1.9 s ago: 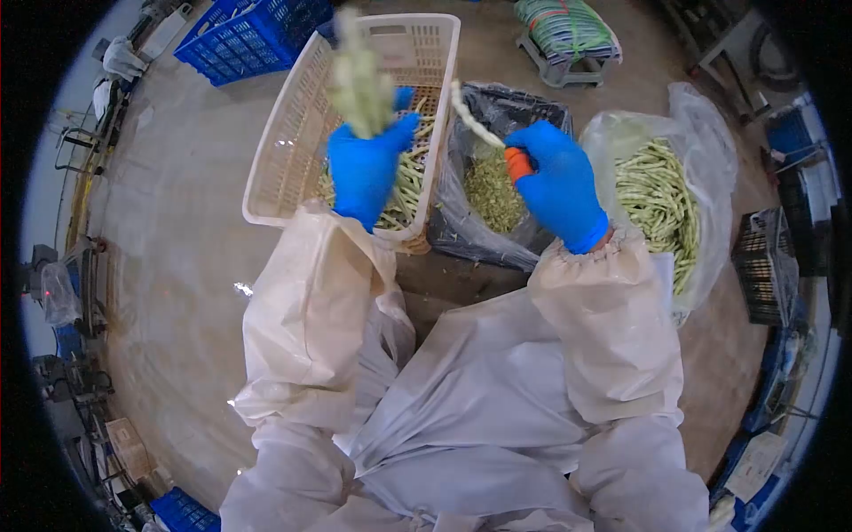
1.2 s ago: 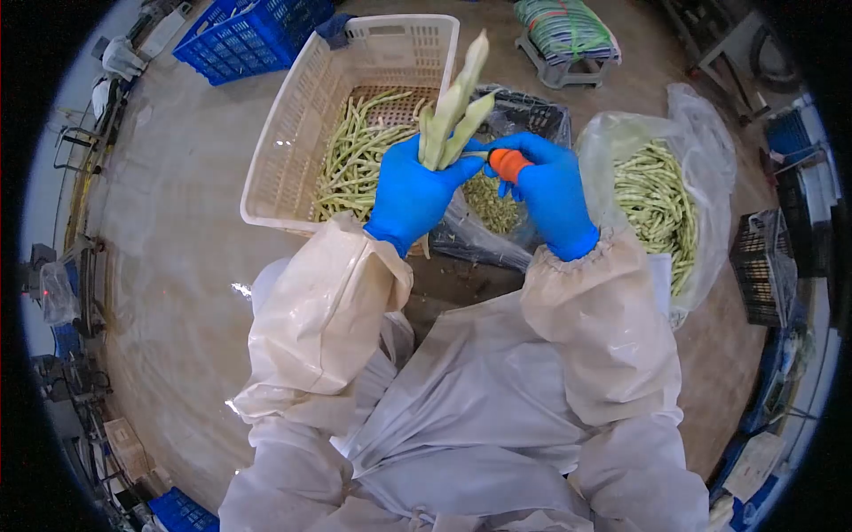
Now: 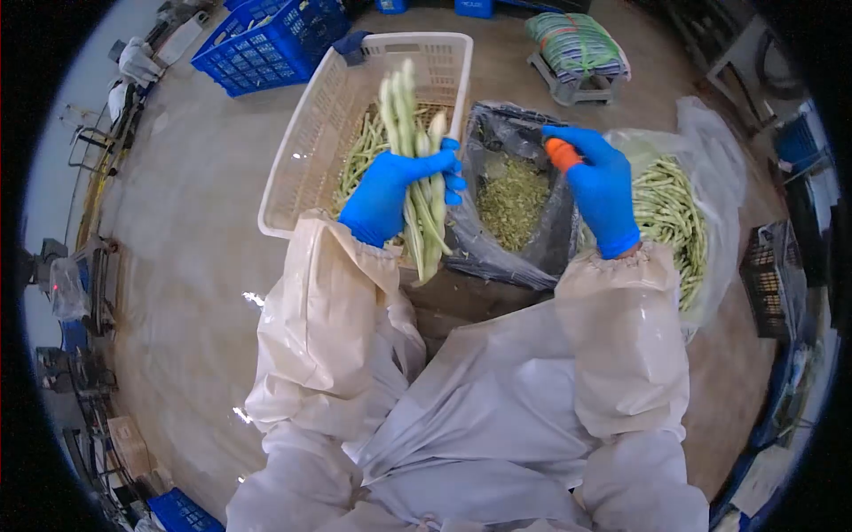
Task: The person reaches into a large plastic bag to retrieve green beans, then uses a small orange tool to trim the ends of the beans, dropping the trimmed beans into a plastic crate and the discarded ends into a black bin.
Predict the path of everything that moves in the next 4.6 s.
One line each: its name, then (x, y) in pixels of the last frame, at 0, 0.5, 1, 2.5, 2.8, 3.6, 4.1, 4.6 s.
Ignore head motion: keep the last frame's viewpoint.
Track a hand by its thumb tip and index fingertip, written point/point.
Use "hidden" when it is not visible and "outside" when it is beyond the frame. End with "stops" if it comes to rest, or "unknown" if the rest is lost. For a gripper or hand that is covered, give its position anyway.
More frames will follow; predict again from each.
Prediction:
bunch of green beans: (415, 166) (473, 181) (449, 162) (437, 137) (489, 181) (274, 161) (380, 162) (470, 176)
small orange trimming tool: (560, 153) (525, 194) (525, 177) (541, 175) (511, 208) (638, 139) (577, 147) (514, 200)
left hand: (449, 157)/(455, 150) (478, 212)/(467, 181) (489, 178)/(485, 165) (471, 165)/(463, 156) (484, 189)/(483, 175) (248, 129)/(254, 121) (406, 138)/(424, 130) (500, 211)/(495, 201)
right hand: (556, 151)/(555, 134) (518, 191)/(514, 186) (521, 172)/(507, 170) (538, 170)/(536, 158) (503, 192)/(499, 180) (635, 137)/(635, 128) (571, 146)/(572, 121) (508, 199)/(504, 197)

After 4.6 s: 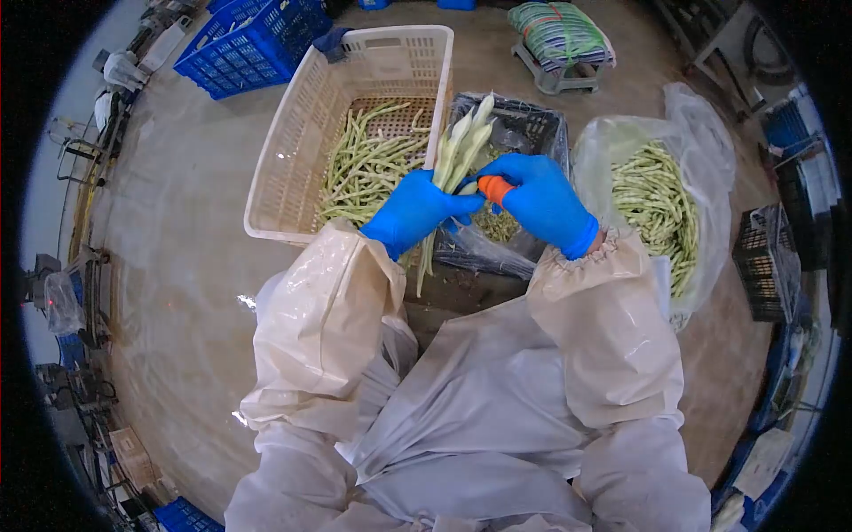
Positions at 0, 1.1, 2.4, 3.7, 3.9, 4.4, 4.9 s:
bunch of green beans: (450, 166) (314, 159) (426, 142) (421, 158) (438, 160) (443, 169) (420, 164)
small orange trimming tool: (495, 189) (623, 127) (500, 170) (540, 142) (534, 149) (524, 167) (494, 186)
left hand: (481, 201)/(477, 191) (283, 114)/(296, 100) (449, 151)/(449, 144) (449, 153)/(459, 171) (469, 169)/(473, 187) (472, 192)/(469, 193) (437, 149)/(451, 152)
right hand: (489, 188)/(485, 187) (617, 120)/(617, 107) (493, 167)/(481, 159) (534, 136)/(529, 113) (527, 143)/(517, 117) (522, 162)/(517, 152) (484, 184)/(477, 179)

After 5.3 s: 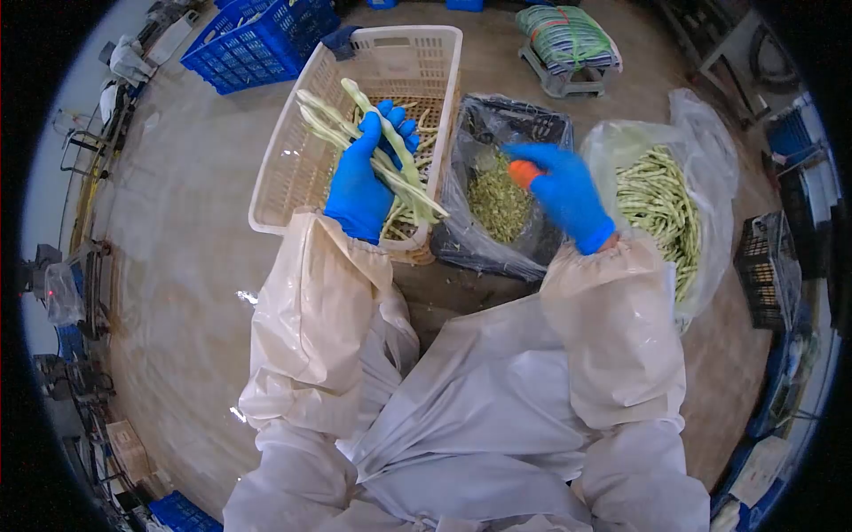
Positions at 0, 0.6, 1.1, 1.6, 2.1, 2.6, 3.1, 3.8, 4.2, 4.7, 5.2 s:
bunch of green beans: (375, 154) (377, 155) (369, 161) (476, 165) (274, 147) (421, 147) (455, 169) (464, 172) (376, 150) (371, 154) (461, 173)
small orange trimming tool: (526, 174) (466, 203) (535, 157) (504, 186) (578, 140) (560, 140) (540, 159) (544, 149) (552, 168) (492, 194) (499, 197)
left hand: (369, 115)/(387, 106) (364, 119)/(381, 104) (369, 131)/(373, 128) (478, 174)/(470, 162) (271, 112)/(278, 104) (448, 148)/(463, 147) (467, 183)/(451, 165) (480, 190)/(479, 187) (365, 117)/(380, 106) (370, 121)/(382, 115) (475, 174)/(472, 159)
right hand: (516, 168)/(512, 152) (454, 200)/(451, 194) (531, 153)/(527, 142) (501, 178)/(494, 167) (572, 135)/(563, 124) (552, 134)/(549, 111) (535, 156)/(528, 135) (531, 147)/(522, 137) (549, 158)/(548, 135) (491, 191)/(485, 173) (498, 195)/(498, 187)

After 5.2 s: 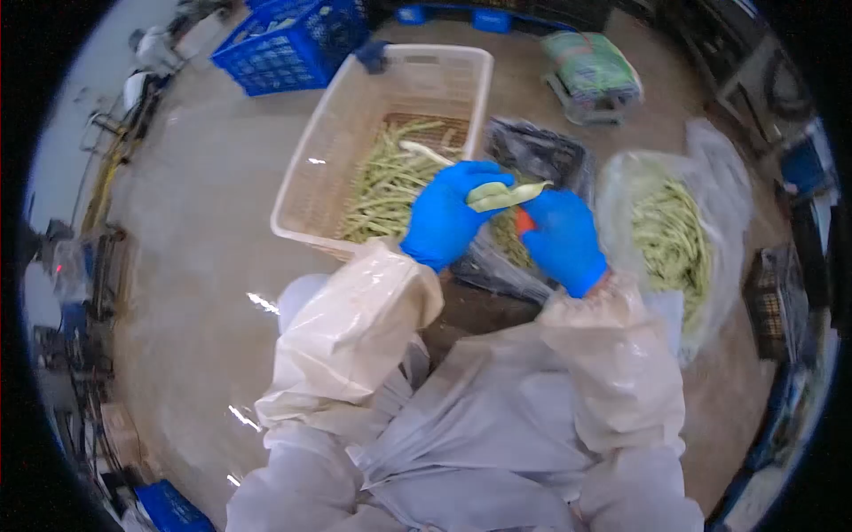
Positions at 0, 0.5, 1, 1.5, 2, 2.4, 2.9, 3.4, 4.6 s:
bunch of green beans: (490, 197) (421, 159) (304, 159) (445, 178) (490, 214) (476, 212) (485, 198) (372, 154) (493, 194)
small orange trimming tool: (524, 222) (542, 198) (635, 162) (587, 172) (564, 186) (558, 194) (546, 195) (638, 164) (529, 213)
left hand: (503, 199)/(501, 184) (471, 151)/(478, 146) (271, 130)/(283, 121) (476, 175)/(474, 189) (513, 199)/(524, 215) (512, 202)/(520, 209) (498, 180)/(513, 182) (341, 127)/(362, 111) (504, 204)/(503, 189)
right hand: (524, 220)/(524, 213) (535, 190)/(523, 187) (630, 159)/(627, 150) (582, 169)/(587, 141) (561, 181)/(551, 152) (554, 190)/(547, 171) (544, 191)/(531, 186) (633, 160)/(630, 150) (527, 207)/(525, 196)

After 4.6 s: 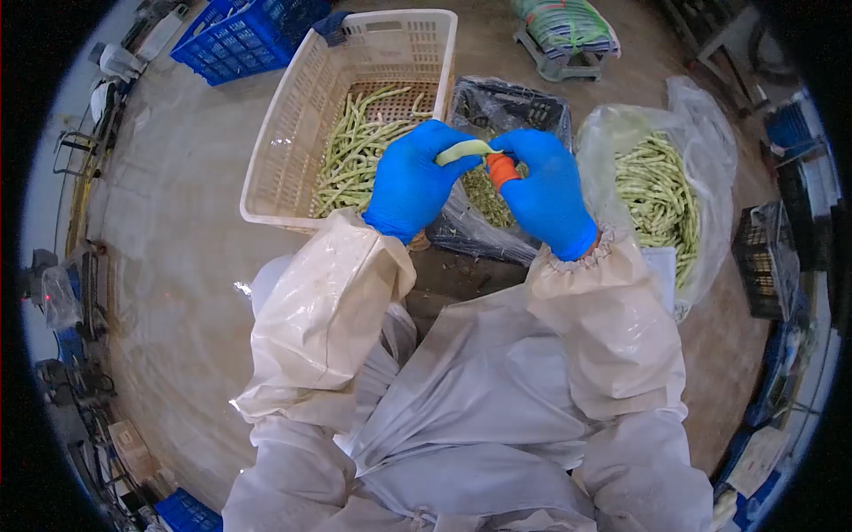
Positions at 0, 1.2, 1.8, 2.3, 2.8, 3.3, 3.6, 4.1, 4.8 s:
bunch of green beans: (459, 152) (462, 122) (466, 146) (377, 115) (417, 114) (472, 145) (371, 136) hidden hidden
small orange trimming tool: (501, 169) (541, 132) (517, 157) (530, 160) (502, 163) (504, 160) (502, 152) (687, 166) (639, 257)
left hand: (473, 162)/(471, 146) (454, 120)/(463, 112) (474, 152)/(473, 137) (340, 87)/(348, 80) (371, 96)/(349, 79) (475, 152)/(478, 138) (334, 84)/(339, 69) (361, 101)/(357, 84) (435, 119)/(431, 104)
right hand: (498, 163)/(495, 151) (531, 125)/(532, 103) (517, 152)/(505, 134) (531, 134)/(533, 117) (493, 158)/(488, 154) (492, 157)/(484, 151) (495, 152)/(485, 147) (684, 163)/(687, 146) (639, 257)/(645, 239)

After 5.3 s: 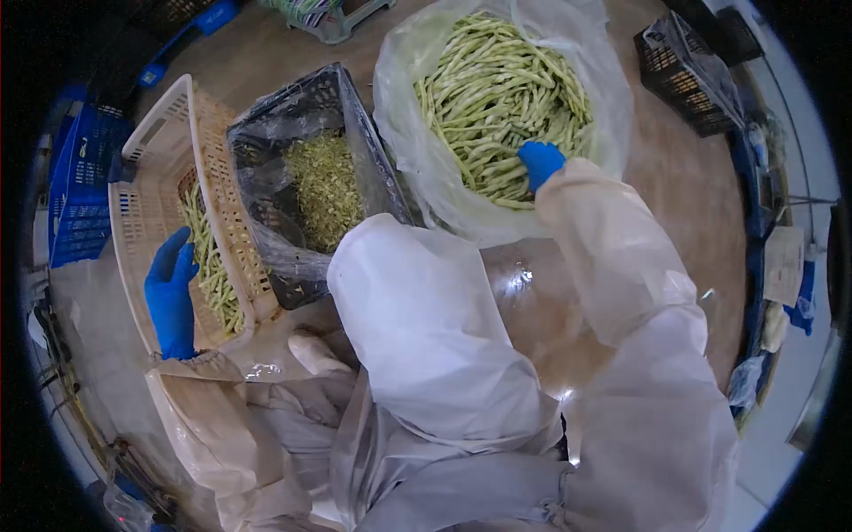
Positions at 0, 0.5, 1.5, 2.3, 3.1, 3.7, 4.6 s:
bunch of green beans: hidden (532, 144) (531, 135) (178, 285) (183, 317) (170, 326) (154, 319)
small orange trimming tool: hidden hidden (542, 162) (142, 248) (175, 283) (170, 225) (193, 277)
left hand: (185, 249)/(183, 232) (196, 258)/(195, 238) (174, 294)/(174, 273) (140, 315)/(173, 258) (201, 328)/(218, 293) (161, 318)/(173, 274) (171, 318)/(168, 293)
right hand: (526, 166)/(519, 152) (531, 163)/(527, 161) (535, 154)/(550, 139) (127, 261)/(143, 246) (158, 296)/(174, 279) (146, 229)/(152, 212) (182, 290)/(189, 281)

